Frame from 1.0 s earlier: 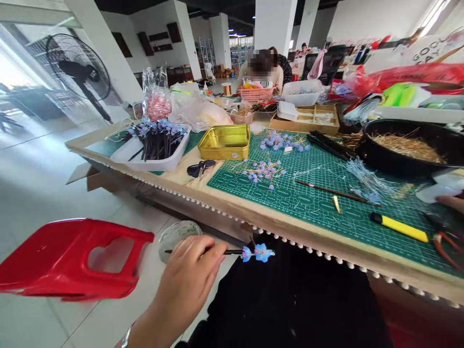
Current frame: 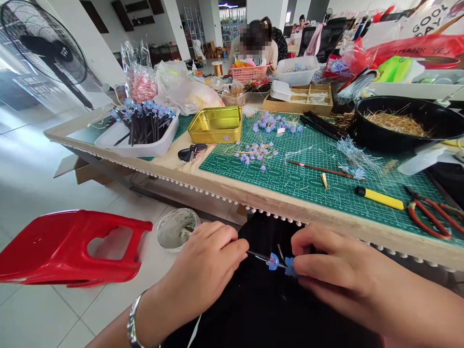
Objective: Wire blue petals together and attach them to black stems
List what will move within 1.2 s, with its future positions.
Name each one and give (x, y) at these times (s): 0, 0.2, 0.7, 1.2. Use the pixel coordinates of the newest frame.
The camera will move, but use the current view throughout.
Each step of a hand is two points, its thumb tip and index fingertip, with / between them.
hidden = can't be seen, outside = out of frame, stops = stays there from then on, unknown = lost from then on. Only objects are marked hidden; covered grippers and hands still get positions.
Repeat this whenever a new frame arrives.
black stem with blue flowers: (258, 256) (261, 259) (264, 261) (275, 271)
left hand: (242, 251)/(249, 251) (242, 253)/(249, 254) (247, 254)/(251, 255) (252, 260)/(255, 263)
right hand: (308, 274)/(298, 283) (306, 282)/(287, 270) (305, 283)/(292, 267) (300, 265)/(308, 273)

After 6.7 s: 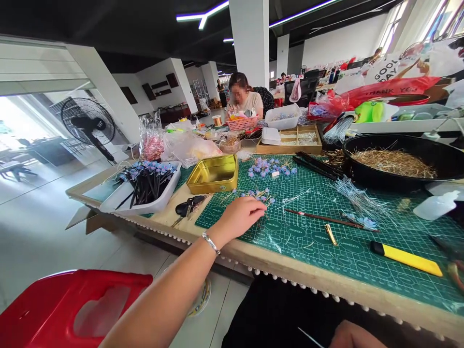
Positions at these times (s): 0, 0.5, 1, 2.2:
blue petal on wire: hidden (254, 172) hidden outside
pale wrapping thread: hidden hidden (416, 341) outside
left hand: (266, 211)/(266, 210) (246, 169)/(250, 168) (366, 307)/(357, 315) outside

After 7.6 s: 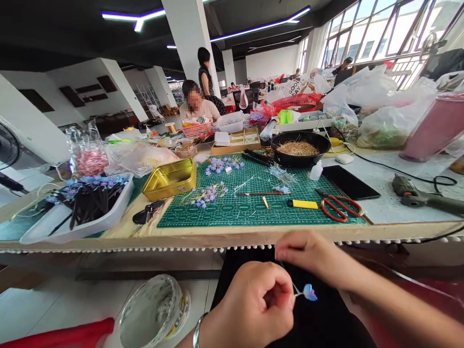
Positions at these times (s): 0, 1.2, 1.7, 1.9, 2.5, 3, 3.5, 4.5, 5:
blue petal on wire: (309, 292) (283, 253) (297, 269) (301, 275) (318, 303) (310, 291) (280, 248) (298, 256) (300, 272)
pale wrapping thread: (284, 268) (283, 291) (358, 255) (358, 258) (355, 257) (342, 258) (282, 283) (345, 259) (289, 285)
left hand: (283, 300)/(286, 307) (269, 259)/(274, 259) (288, 275)/(284, 283) (291, 284)/(285, 290) (294, 310)/(296, 310) (284, 288)/(293, 298) (267, 261)/(275, 259) (286, 263)/(288, 272) (284, 283)/(280, 286)

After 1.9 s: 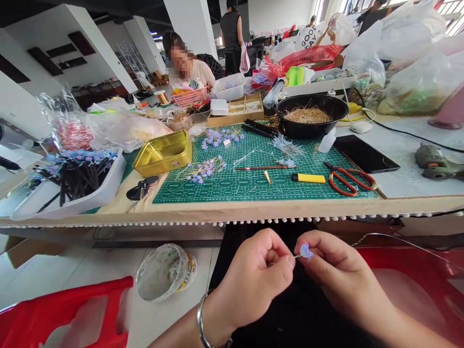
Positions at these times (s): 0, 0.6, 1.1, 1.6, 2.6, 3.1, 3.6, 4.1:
blue petal on wire: (305, 251) (324, 281) (315, 269) (283, 224) (303, 232) (305, 248) (310, 260) hidden
pale wrapping thread: (381, 235) (376, 234) (357, 235) (283, 258) (361, 235) (291, 261) (294, 285) (292, 258)
left hand: (293, 260)/(287, 267) (296, 286)/(299, 288) (286, 264)/(295, 274) (267, 238)/(277, 235) (289, 239)/(291, 248) (285, 258)/(281, 262) (287, 268)/(288, 274) (287, 265)/(289, 272)
right hand: (299, 249)/(298, 258) (284, 252)/(286, 264) (284, 252)/(287, 271) (285, 281)/(286, 302) (296, 235)/(291, 241) (303, 281)/(289, 291) (302, 283)/(301, 307) (305, 260)/(299, 276)

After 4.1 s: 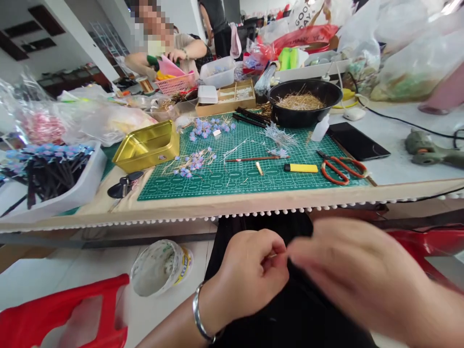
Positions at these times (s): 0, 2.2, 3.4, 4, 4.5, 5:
blue petal on wire: hidden (333, 207) (346, 264) (349, 265) (335, 260) (338, 260)
pale wrapping thread: (284, 253) hidden (414, 252) (389, 228) (383, 226) (385, 225)
light blue curled wire sprig: hidden (241, 88) (341, 247) (344, 257) (332, 252) (333, 256)
left hand: (279, 260)/(281, 268) (241, 110)/(245, 118) (299, 259)/(311, 269) (305, 272)/(321, 282) (298, 263)/(308, 280) (294, 265)/(308, 276)
right hand: (298, 257)/(291, 273) (326, 201)/(333, 216) (321, 261)/(320, 277) (322, 260)/(328, 275) (318, 259)/(315, 270) (318, 255)/(317, 268)

